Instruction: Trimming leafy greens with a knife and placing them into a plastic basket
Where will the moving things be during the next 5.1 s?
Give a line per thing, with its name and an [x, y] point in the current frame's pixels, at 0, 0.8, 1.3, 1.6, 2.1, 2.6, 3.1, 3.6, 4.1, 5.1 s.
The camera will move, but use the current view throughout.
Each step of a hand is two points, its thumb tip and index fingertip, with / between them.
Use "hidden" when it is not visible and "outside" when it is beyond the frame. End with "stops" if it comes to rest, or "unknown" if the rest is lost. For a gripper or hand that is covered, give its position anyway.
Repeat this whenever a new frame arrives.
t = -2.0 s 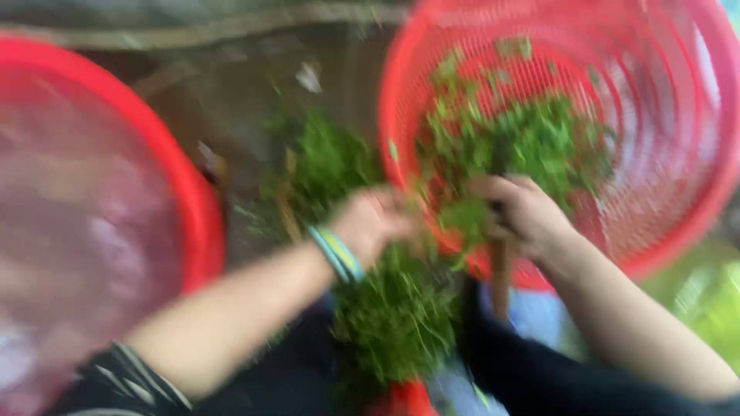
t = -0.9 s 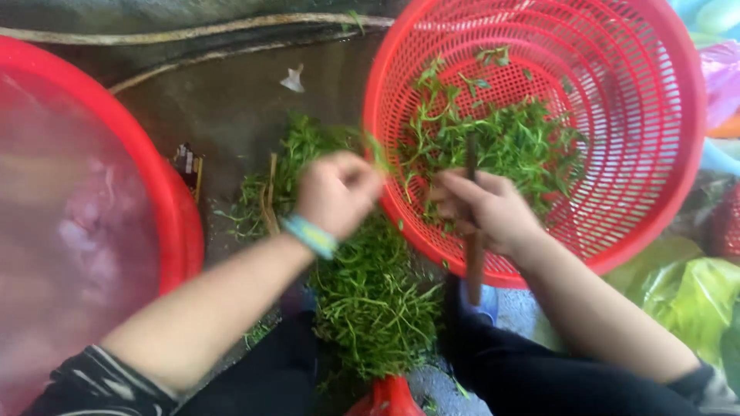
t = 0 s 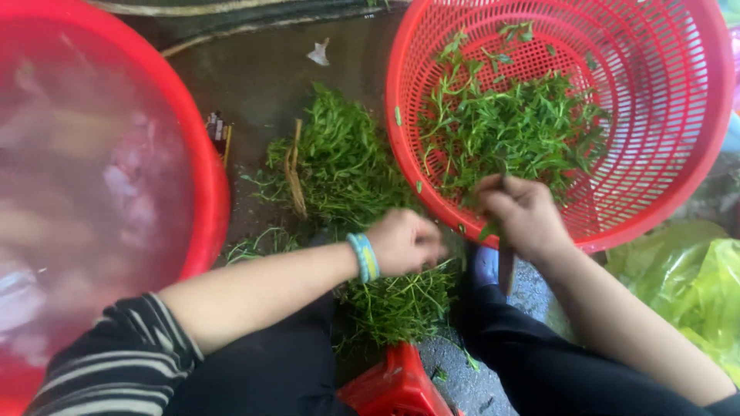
wooden-handled knife: [506, 229] [502, 202] [461, 230] [462, 236] [481, 224] [464, 236] [460, 243] [497, 214] [487, 222] [461, 228]
leafy green sprig: hidden [300, 105] [383, 165] [389, 166] [390, 156] [432, 194] [423, 199] hidden hidden hidden
left hand: [438, 256]/[436, 260] [319, 133]/[306, 140] [387, 194]/[375, 186] [396, 204]/[383, 193] [416, 203]/[405, 192] [418, 216]/[418, 207] [406, 207]/[409, 206] [373, 231]/[376, 230] [310, 167]/[310, 158] [413, 193]/[407, 183]
right hand: [478, 200]/[471, 192] [467, 171]/[464, 165] [448, 161]/[409, 180] [440, 184]/[418, 179] [473, 153]/[463, 164] [429, 196]/[419, 202] [425, 208]/[426, 219] [501, 147]/[483, 164] [481, 155]/[460, 174] [439, 193]/[426, 174]

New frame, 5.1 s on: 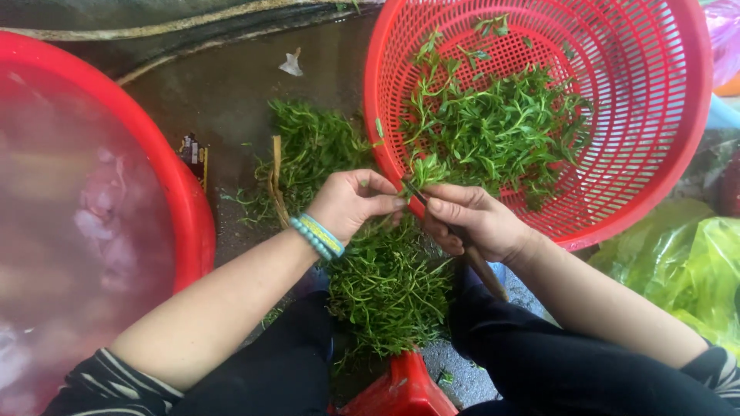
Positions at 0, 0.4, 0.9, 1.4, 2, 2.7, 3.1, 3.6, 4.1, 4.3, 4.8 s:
wooden-handled knife: [458, 238] [464, 246] [484, 223] [476, 232] [472, 236] [440, 248] [429, 258] [431, 238] [433, 240] [435, 239] [440, 241]
bunch of leafy greens: hidden hidden [314, 144] [317, 147] [329, 165] [356, 188] [319, 171] [338, 167] [346, 160] stops
left hand: [405, 204]/[397, 193] [412, 216]/[408, 208] [324, 185]/[324, 182] [314, 187]/[313, 183] [341, 206]/[332, 210] [357, 229]/[355, 227] [327, 214]/[324, 205] [352, 218]/[353, 214] [351, 201]/[353, 201] [361, 201]/[363, 200] [362, 195]/[356, 189]
right hand: [433, 204]/[417, 185] [430, 198]/[426, 203] [476, 154]/[464, 175] [459, 162]/[445, 182] [448, 170]/[445, 195] [391, 219]/[396, 214] [383, 230]/[388, 223] [390, 212]/[375, 180] [410, 191]/[391, 170] [415, 189]/[394, 169] [408, 200]/[390, 175]

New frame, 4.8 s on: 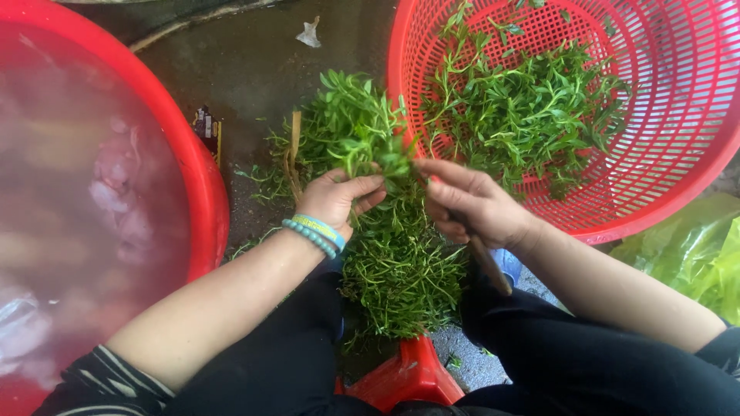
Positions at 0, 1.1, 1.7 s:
wooden-handled knife: [465, 229] [481, 224] [475, 194]
bunch of leafy greens: [370, 139] [373, 139] [403, 152]
left hand: [382, 177]/[376, 169] [385, 177]/[379, 170] [399, 192]/[397, 182]
right hand: [434, 183]/[414, 156] [437, 198]/[424, 164] [441, 174]/[432, 153]

